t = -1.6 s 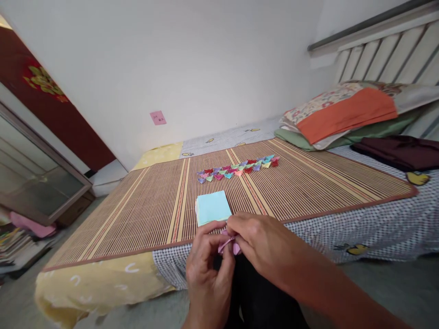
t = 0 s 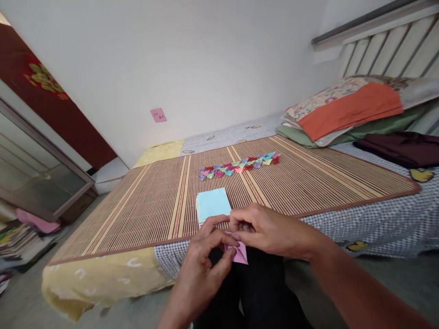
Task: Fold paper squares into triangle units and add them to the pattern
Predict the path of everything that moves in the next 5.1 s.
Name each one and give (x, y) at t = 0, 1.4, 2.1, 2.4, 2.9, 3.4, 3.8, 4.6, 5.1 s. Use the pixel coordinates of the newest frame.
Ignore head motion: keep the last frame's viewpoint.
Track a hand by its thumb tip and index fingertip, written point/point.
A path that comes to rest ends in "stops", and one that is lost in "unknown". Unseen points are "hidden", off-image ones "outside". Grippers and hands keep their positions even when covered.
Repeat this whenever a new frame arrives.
pink folded paper triangle: (237, 251) (223, 234) (220, 234) (220, 235) (225, 229) (224, 230) (223, 231) (230, 224) (224, 226)
left hand: (230, 245)/(239, 250) (219, 235)/(228, 237) (223, 234)/(227, 237) (221, 233)/(227, 239) (221, 234)/(229, 234) (219, 233)/(224, 239) (221, 233)/(227, 238) (225, 234)/(235, 226) (221, 229)/(230, 227)
right hand: (237, 232)/(238, 241) (240, 227)/(232, 236) (241, 232)/(230, 232) (240, 230)/(234, 234) (232, 228)/(227, 224) (231, 229)/(225, 226) (231, 230)/(227, 230) (236, 221)/(232, 226) (232, 223)/(229, 230)

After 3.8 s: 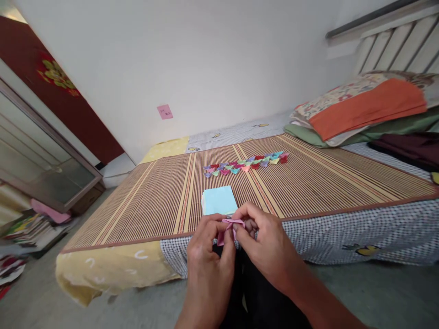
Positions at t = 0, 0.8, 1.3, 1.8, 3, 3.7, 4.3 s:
left hand: (229, 229)/(235, 234) (232, 230)/(243, 222) (229, 225)/(237, 223) (228, 226)/(232, 217) (218, 212)/(227, 214) (228, 220)/(235, 217) (226, 217)/(235, 214)
right hand: (239, 226)/(235, 227) (243, 218)/(239, 222) (239, 220)/(236, 226) (239, 221)/(238, 228) (236, 219)/(235, 233) stops

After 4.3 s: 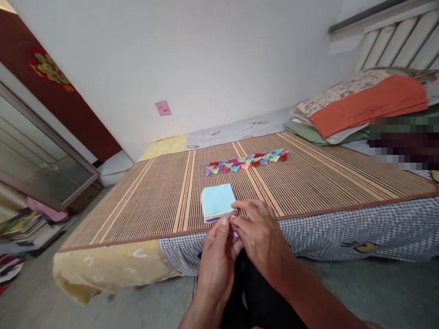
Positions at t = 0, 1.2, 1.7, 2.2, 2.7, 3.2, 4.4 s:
pink folded paper triangle: (233, 226) (235, 229) (271, 207) (270, 173) (221, 171) (209, 165) (197, 162)
left hand: (227, 216)/(236, 212) (228, 216)/(238, 212) (216, 197)/(220, 198) (215, 171)/(217, 169) (189, 174)/(190, 171) (186, 176)/(187, 172) (184, 179)/(185, 175)
right hand: (235, 219)/(230, 225) (238, 220)/(237, 230) (274, 203)/(274, 209) (274, 171)/(273, 174) (222, 171)/(223, 172) (209, 164)/(209, 161) (196, 163)/(196, 160)

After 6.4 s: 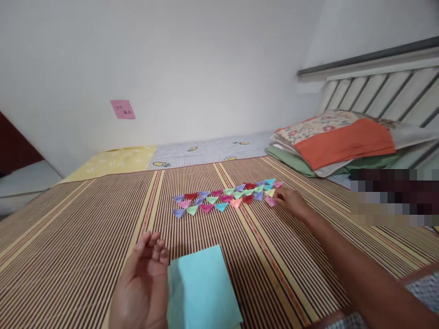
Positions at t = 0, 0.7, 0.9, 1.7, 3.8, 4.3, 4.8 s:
light blue paper square: (202, 289) (202, 289) (202, 289) (202, 289) (202, 289) (196, 280) (224, 208)
left hand: (146, 242)/(146, 234) (155, 238)/(153, 231) (156, 238)/(157, 230) (155, 239)/(157, 230) (112, 254)/(113, 250) (117, 251)/(119, 247) (174, 234)/(183, 226)

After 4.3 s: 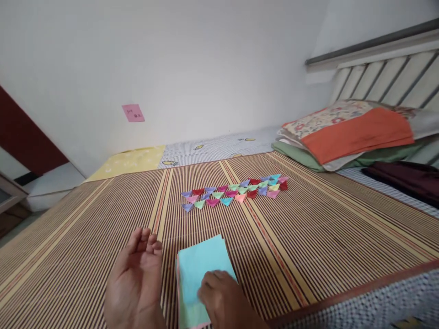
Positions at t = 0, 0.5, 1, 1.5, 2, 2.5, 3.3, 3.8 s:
light blue paper square: (204, 263) (227, 201) (206, 227) (190, 224) (209, 228) (228, 231) (195, 225) (241, 262)
light green paper sheets: hidden (212, 241) (205, 238) (191, 238) (200, 235) (203, 240) (192, 257) (196, 262)
left hand: (138, 235)/(140, 231) (184, 222)/(192, 216) (194, 229)/(190, 229) (173, 222)/(171, 224) (185, 222)/(184, 216) (184, 220)/(183, 215) (182, 228)/(187, 229) (190, 262)/(177, 250)
right hand: (200, 295)/(205, 303) (226, 211)/(219, 210) (221, 221)/(218, 221) (212, 236)/(220, 243) (215, 239)/(228, 238) (214, 233)/(226, 232) (195, 237)/(210, 245) (256, 246)/(267, 261)

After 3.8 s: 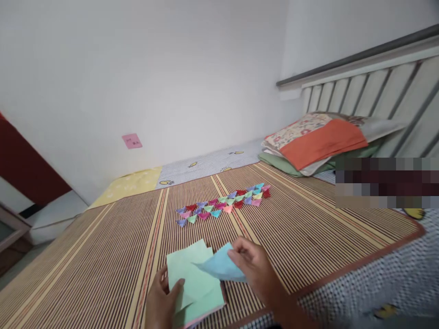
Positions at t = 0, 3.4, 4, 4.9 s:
light blue paper square: (223, 265) hidden outside outside
light green paper sheets: (190, 272) (194, 286) stops
left hand: (184, 273)/(173, 263) outside outside outside

